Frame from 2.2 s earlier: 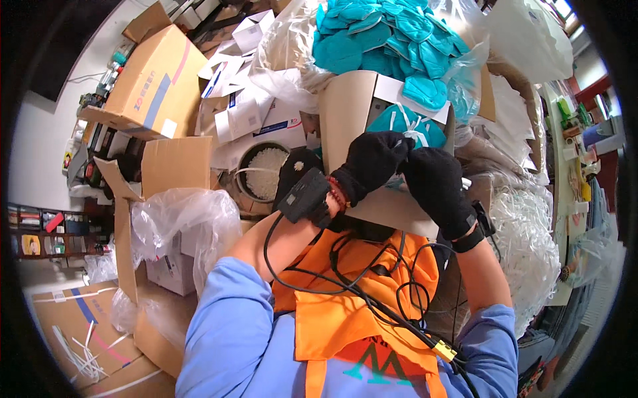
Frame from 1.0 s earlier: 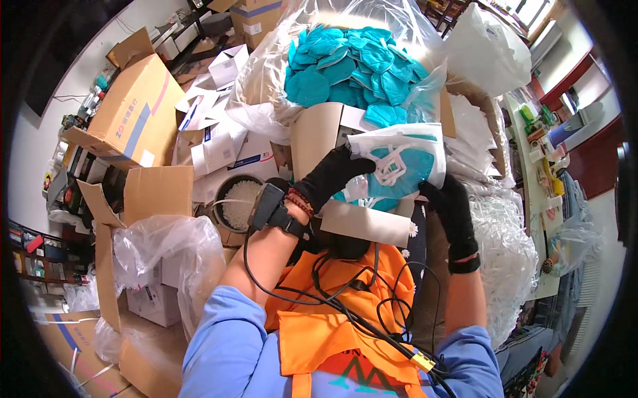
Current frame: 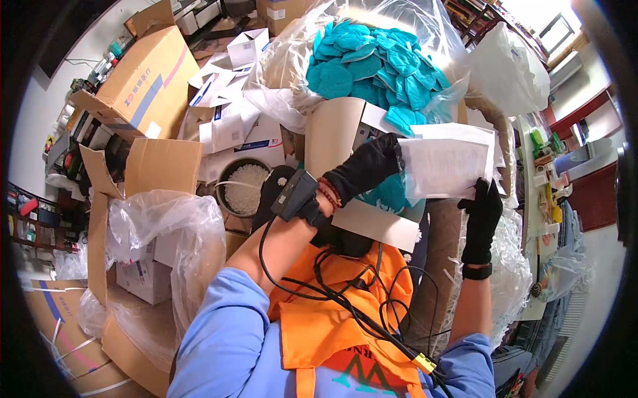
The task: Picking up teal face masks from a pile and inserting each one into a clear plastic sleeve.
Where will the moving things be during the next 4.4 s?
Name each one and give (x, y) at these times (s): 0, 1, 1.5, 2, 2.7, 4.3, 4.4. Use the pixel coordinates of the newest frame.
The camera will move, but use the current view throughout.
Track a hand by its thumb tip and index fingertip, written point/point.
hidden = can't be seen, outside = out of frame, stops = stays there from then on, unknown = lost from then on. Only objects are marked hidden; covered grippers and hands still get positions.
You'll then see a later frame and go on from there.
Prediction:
clear plastic sleeve with white backing: (447, 162) (514, 143) hidden hidden hidden hidden hidden
left hand: (399, 170)/(400, 145) (382, 143)/(383, 132) (393, 121)/(401, 114) (362, 78)/(360, 59) (281, 186)/(280, 181) (309, 206)/(306, 202) (309, 205)/(306, 201)
right hand: (480, 182)/(477, 179) (501, 176)/(511, 167) (443, 169)/(447, 158) (435, 169)/(435, 161) (417, 184)/(421, 180) (444, 191)/(446, 192) (444, 191)/(446, 192)

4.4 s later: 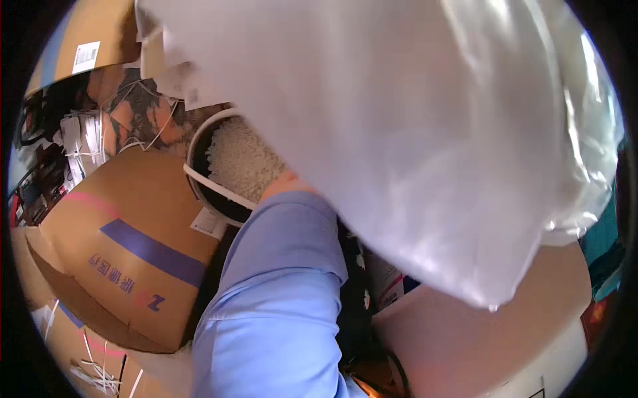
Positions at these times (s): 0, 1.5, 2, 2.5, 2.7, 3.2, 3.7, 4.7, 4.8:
white cardboard box with open lid: hidden (477, 277) (475, 321) (479, 352) (481, 352) (461, 364) stops
large clear plastic bag: (409, 129) (409, 129) (409, 129) (409, 129) (409, 129) (562, 39) (573, 59) (518, 44) (516, 45)
left hand: (357, 143)/(353, 133) (233, 81)/(233, 79) unknown
right hand: (513, 339)/(514, 336) (507, 332)/(511, 327) (500, 343)/(507, 341) (543, 342)/(560, 336) (565, 325)/(583, 319) (587, 253)/(587, 206) (585, 253)/(593, 241) (515, 364)/(527, 355) (514, 363)/(526, 353)

